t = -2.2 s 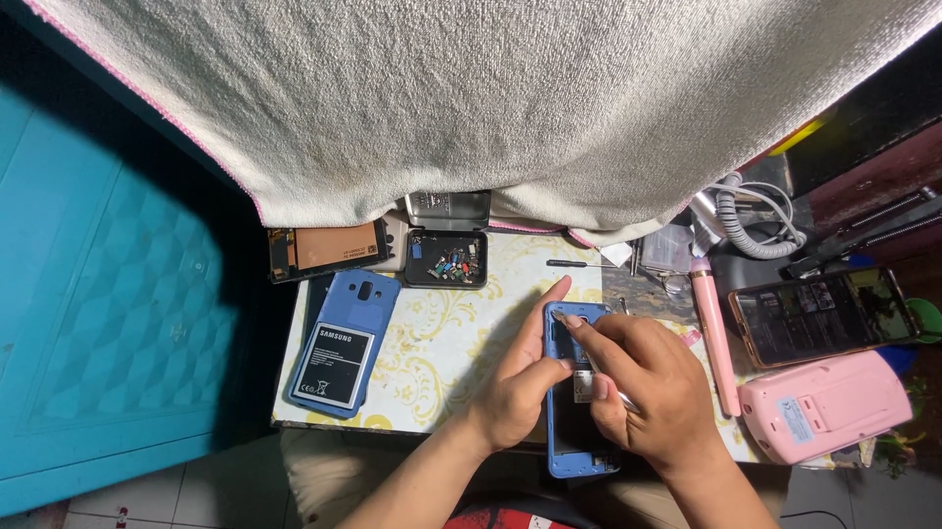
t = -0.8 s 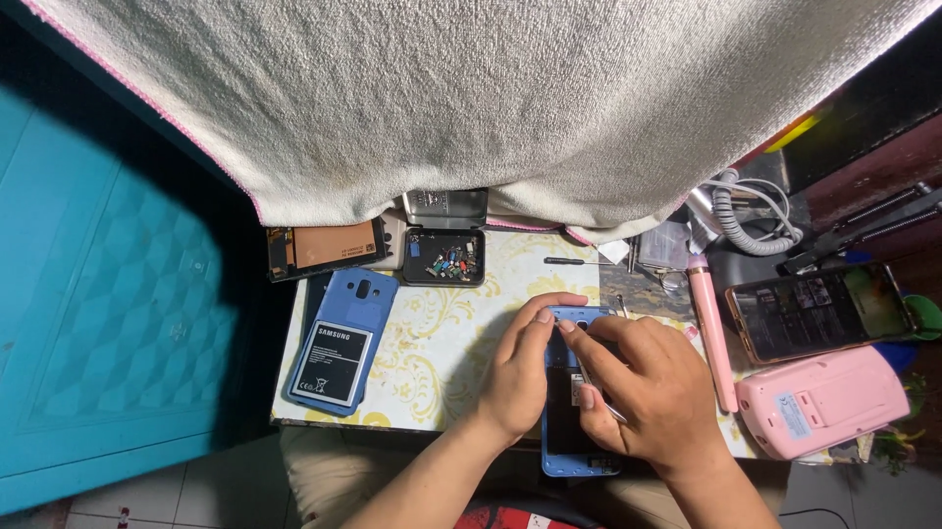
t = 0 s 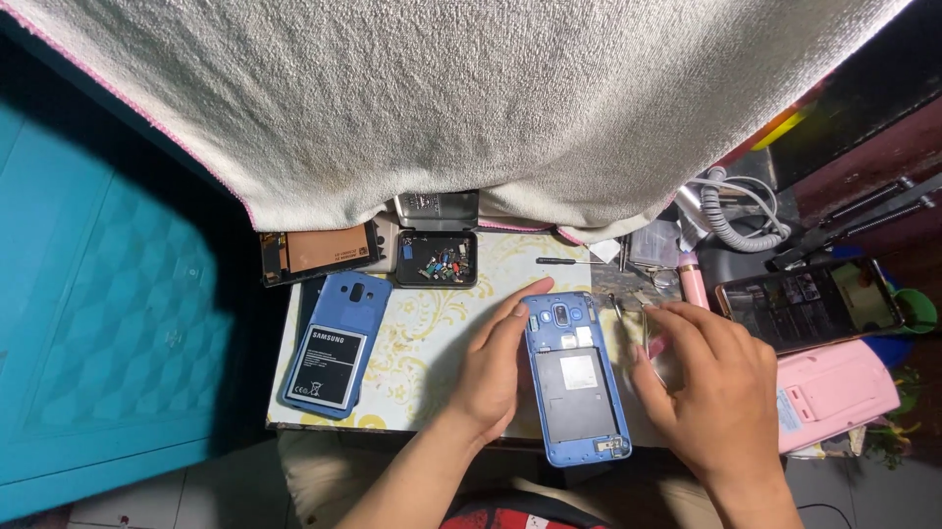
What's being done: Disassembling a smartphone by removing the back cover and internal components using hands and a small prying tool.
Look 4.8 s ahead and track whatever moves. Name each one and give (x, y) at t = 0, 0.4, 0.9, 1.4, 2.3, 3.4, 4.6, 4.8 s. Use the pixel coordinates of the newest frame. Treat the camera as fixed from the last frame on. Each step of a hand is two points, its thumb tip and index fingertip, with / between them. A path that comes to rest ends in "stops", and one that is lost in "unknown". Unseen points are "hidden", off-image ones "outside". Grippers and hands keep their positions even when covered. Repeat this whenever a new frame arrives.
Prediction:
blue smartphone with back cover removed: (575, 379) (568, 379) (536, 367) (553, 382) (548, 374) stops
metal tweezers: (646, 338) (624, 333) (627, 327) (562, 342) (598, 341) (558, 337) (555, 343) (554, 345)
left hand: (521, 309)/(550, 283) (516, 323)/(546, 280) (510, 297)/(529, 286) (526, 299)/(574, 295) (538, 300)/(551, 294) (519, 293)/(576, 290) (522, 294)/(575, 291) (530, 301)/(576, 292)
right hand: (641, 355)/(650, 313) (613, 351)/(626, 312) (627, 359)/(652, 328) (562, 375)/(583, 335) (607, 363)/(624, 322) (559, 368)/(556, 312) (550, 360)/(548, 315) (550, 360)/(546, 316)

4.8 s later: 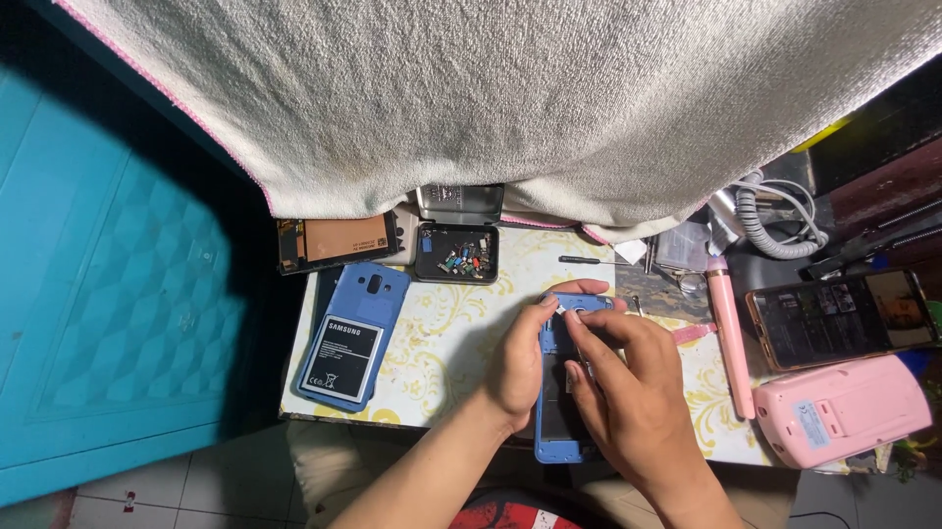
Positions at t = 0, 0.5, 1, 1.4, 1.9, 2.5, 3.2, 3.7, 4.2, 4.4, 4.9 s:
blue smartphone with back cover removed: (564, 382) (572, 385) (577, 374) (553, 366) (557, 380) (581, 385) (596, 394) stops
metal tweezers: (580, 350) (601, 357) (674, 372) (652, 360) (688, 369) stops
small black screwdriver: (584, 259) (584, 259) (584, 259) (584, 259) (579, 260) (712, 257) (629, 294) stops
left hand: (553, 302)/(600, 294) (548, 300)/(599, 291) (533, 292)/(566, 285) (509, 285)/(548, 275) (525, 292)/(584, 274) (547, 296)/(602, 287) (573, 301)/(622, 290) (573, 302)/(621, 291) (570, 306)/(616, 301) (572, 303)/(620, 291) (570, 304)/(619, 283)
right hand: (573, 364)/(572, 319) (595, 371)/(590, 328) (651, 381)/(655, 346) (610, 369)/(611, 343) (601, 274)/(596, 259) (689, 276)/(757, 231) (615, 311)/(656, 282) (611, 311)/(652, 284) (613, 313)/(651, 289) stops

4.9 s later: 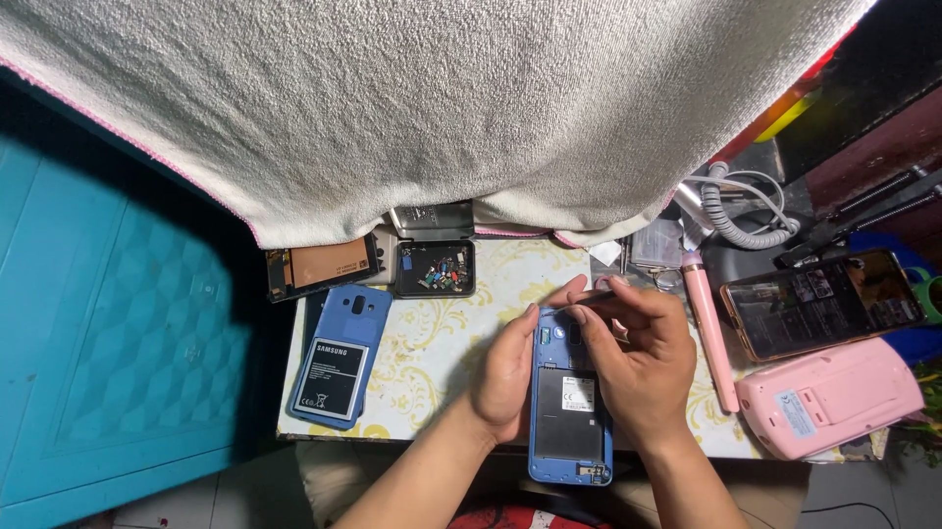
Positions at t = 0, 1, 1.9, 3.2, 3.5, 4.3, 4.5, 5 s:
blue smartphone with back cover removed: (570, 397) (570, 397) (570, 398) (548, 394) (540, 393) (536, 380) stops
small black screwdriver: (589, 298) (588, 306) (590, 316) (600, 315) (590, 315) (572, 307) stops
left hand: (537, 308)/(587, 284) (540, 308)/(589, 282) (539, 310)/(586, 278) (522, 301)/(587, 313) (515, 301)/(579, 316) (509, 284)/(575, 269) (518, 287)/(578, 260) (518, 286)/(574, 253)
right hand: (581, 319)/(614, 289) (578, 327)/(612, 301) (600, 332)/(608, 315) (628, 304)/(654, 325) (615, 319)/(635, 328) (585, 311)/(613, 317) (589, 331)/(609, 311) (574, 309)/(617, 314)

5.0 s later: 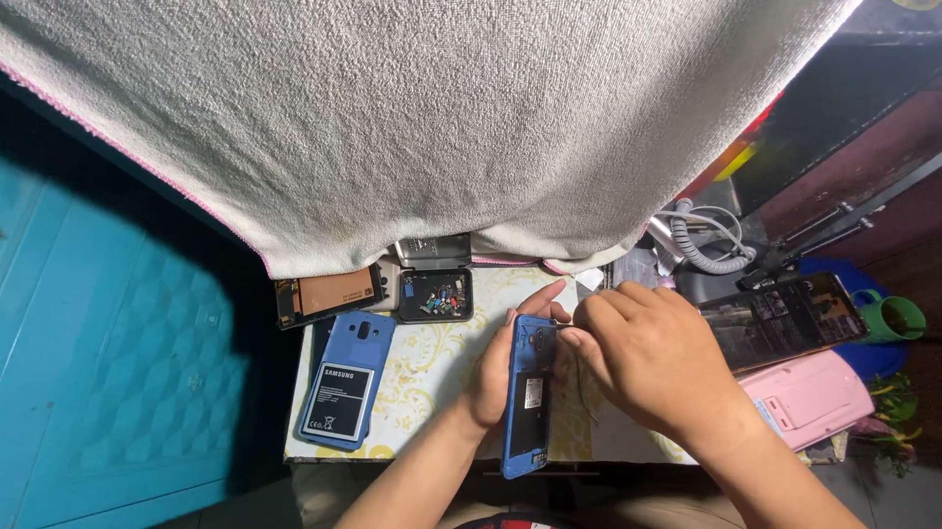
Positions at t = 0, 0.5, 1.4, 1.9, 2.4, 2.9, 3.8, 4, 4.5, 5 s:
blue smartphone with back cover removed: (530, 395) (528, 395) (526, 395) (527, 395) (524, 391) (495, 383) (487, 375) (490, 378) stops
small black screwdriver: (567, 325) (563, 324) (564, 333) (559, 331) (561, 331) (544, 327) (558, 318) (558, 321) (554, 315) (546, 318)
left hand: (514, 313)/(562, 283) (518, 315)/(562, 281) (515, 314)/(556, 280) (523, 312)/(558, 277) (515, 312)/(550, 273) (501, 307)/(534, 284) (488, 290)/(533, 296) (489, 295)/(531, 298) (495, 294)/(534, 298) (506, 299)/(543, 303)
right hand: (565, 333)/(603, 336) (566, 331)/(592, 335) (573, 332)/(599, 343) (576, 331)/(591, 338) (568, 357)/(581, 329) (555, 333)/(556, 318) (567, 330)/(570, 319) (563, 326)/(570, 318) (561, 323)/(563, 312) (568, 318)/(556, 309)

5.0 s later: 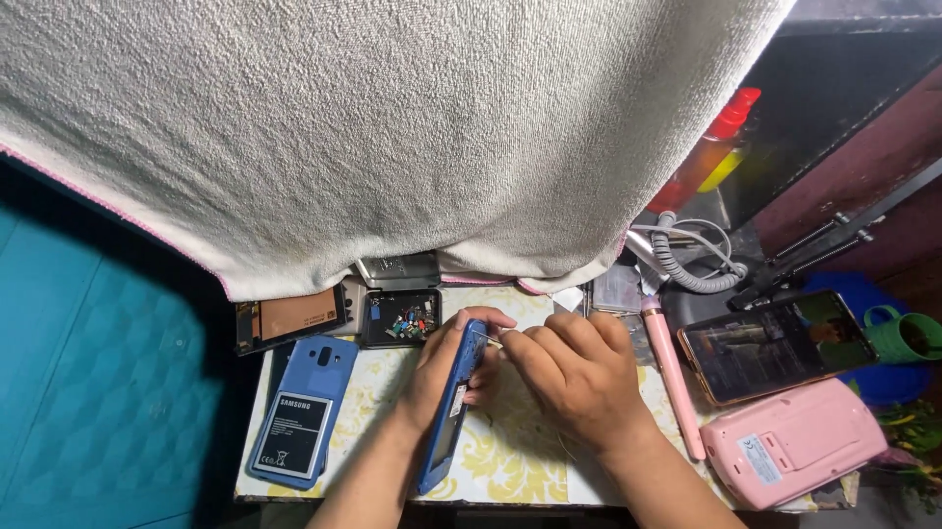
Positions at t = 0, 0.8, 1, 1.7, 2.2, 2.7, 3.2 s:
small black screwdriver: (497, 344) (530, 338) (502, 354) (488, 351) (479, 343) hidden hidden
left hand: (464, 322)/(507, 325) (434, 311)/(486, 325) (447, 313)/(488, 333) (454, 317)/(507, 324) stops
right hand: (520, 344)/(509, 333) (547, 344)/(526, 358) (525, 369)/(513, 351) (506, 364)/(495, 344) (492, 357)/(493, 349) (480, 354)/(482, 344) (480, 354)/(485, 353)

